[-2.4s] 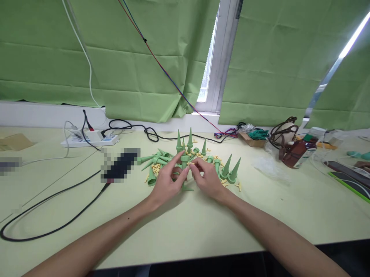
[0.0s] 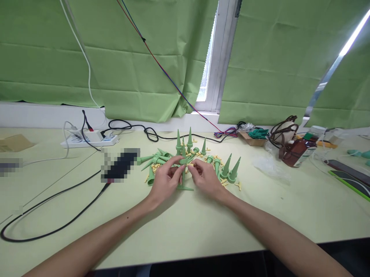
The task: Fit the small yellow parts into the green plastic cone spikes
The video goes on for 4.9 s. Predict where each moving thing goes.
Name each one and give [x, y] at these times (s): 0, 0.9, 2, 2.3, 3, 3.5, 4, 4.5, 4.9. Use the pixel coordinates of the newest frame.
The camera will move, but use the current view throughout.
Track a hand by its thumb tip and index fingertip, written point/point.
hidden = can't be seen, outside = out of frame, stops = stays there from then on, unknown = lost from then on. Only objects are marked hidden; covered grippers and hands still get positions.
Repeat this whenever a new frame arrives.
green plastic cone spike: [183, 173] [184, 176] [183, 180] stops
left hand: [185, 166]/[185, 161] [186, 164]/[186, 158] [189, 165]/[190, 173] [189, 165]/[190, 174] [190, 164]/[190, 172] [189, 164]/[190, 174] [190, 164]/[192, 171] [191, 168]/[194, 165] [191, 168]/[194, 166]

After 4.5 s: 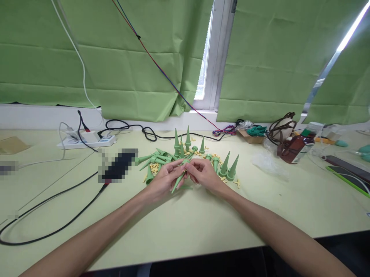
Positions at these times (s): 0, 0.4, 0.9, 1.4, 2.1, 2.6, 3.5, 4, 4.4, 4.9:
green plastic cone spike: [179, 178] [179, 179] [179, 179] [179, 176] [179, 165] [182, 164] [182, 173] stops
small yellow plastic part: [186, 171] [186, 171] [186, 171] [186, 171] hidden hidden [186, 179] stops
left hand: [188, 167]/[192, 164] [189, 167]/[192, 165] [188, 167]/[192, 165] [185, 161]/[188, 161] [188, 167]/[188, 159] [182, 157]/[184, 164] [187, 164]/[176, 176] [187, 164]/[177, 176] [187, 165]/[179, 177] [184, 162]/[184, 175]
right hand: [184, 165]/[189, 176] [184, 165]/[189, 176] [184, 166]/[189, 176] [185, 163]/[190, 175] [190, 160]/[197, 174] [184, 169]/[194, 176] [183, 180]/[186, 183] [183, 180]/[186, 184] [183, 181]/[188, 184] [182, 180]/[193, 185]

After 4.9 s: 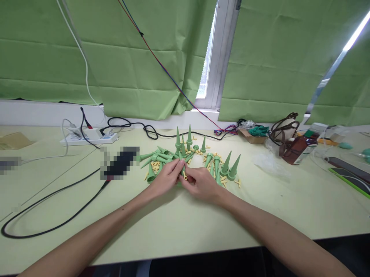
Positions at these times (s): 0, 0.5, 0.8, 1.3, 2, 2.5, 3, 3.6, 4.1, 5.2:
small yellow plastic part: [186, 177] [185, 177] [185, 177] [185, 178] [185, 178] [185, 179] [186, 179] [184, 168] hidden hidden
left hand: [185, 161]/[185, 173] [188, 163]/[180, 174] [187, 164]/[179, 174] [187, 163]/[178, 174] [184, 160]/[185, 174] [185, 161]/[185, 175] [185, 162]/[182, 174] [180, 155]/[171, 169] [187, 163]/[179, 172] [186, 169]/[187, 172]
right hand: [183, 178]/[194, 183] [183, 178]/[191, 185] [183, 178]/[192, 186] [183, 178]/[192, 186] [182, 178]/[190, 187] [184, 179]/[191, 186] [184, 178]/[190, 185] [186, 167]/[193, 176] [192, 160]/[198, 172] [194, 163]/[191, 166]

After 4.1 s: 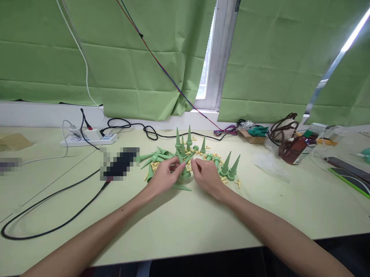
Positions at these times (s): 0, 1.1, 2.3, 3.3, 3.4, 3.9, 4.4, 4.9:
left hand: [187, 163]/[179, 172] [186, 169]/[187, 173] [181, 170]/[185, 169] [181, 169]/[184, 170] [180, 169]/[184, 170] [181, 176]/[186, 172] stops
right hand: [192, 161]/[198, 173] [194, 164]/[191, 167] [196, 173]/[185, 169] [196, 172]/[186, 174] [196, 172]/[186, 175] [195, 170]/[189, 174] stops

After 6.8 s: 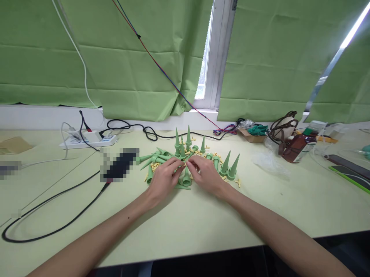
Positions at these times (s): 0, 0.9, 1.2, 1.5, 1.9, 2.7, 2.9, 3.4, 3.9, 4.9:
small yellow plastic part: [186, 162] [188, 155] [190, 157] [192, 159] [195, 163] [191, 166] [190, 166] [190, 167] [194, 164] [194, 162]
left hand: [182, 166]/[185, 169] [183, 163]/[177, 177] [179, 162]/[178, 174] [179, 162]/[178, 175] [184, 166]/[185, 171] [186, 167]/[185, 174] [185, 166]/[183, 174] [184, 166]/[182, 175] [184, 164]/[179, 174] [190, 175]/[189, 175]
right hand: [188, 163]/[187, 168] [192, 158]/[190, 160] [193, 159]/[191, 161] [197, 160]/[195, 161] [196, 163]/[194, 165] [194, 167]/[190, 168] [193, 168]/[190, 168] [192, 170]/[190, 169] [194, 166]/[194, 166] [195, 165]/[195, 165]

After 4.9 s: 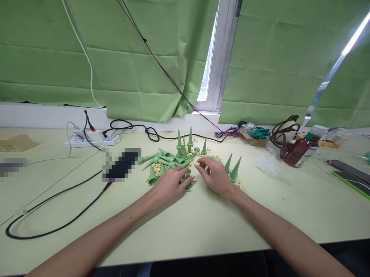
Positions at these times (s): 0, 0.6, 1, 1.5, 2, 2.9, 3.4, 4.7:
green plastic cone spike: [187, 181] [187, 179] [185, 178] [186, 166] [184, 160] [188, 160] [185, 161] [184, 161]
left hand: [192, 177]/[191, 176] [192, 179]/[190, 177] [190, 175]/[189, 176] [189, 170]/[188, 165] [185, 165]/[182, 160] [189, 169]/[185, 158] [190, 168]/[187, 167] [191, 166]/[187, 173]

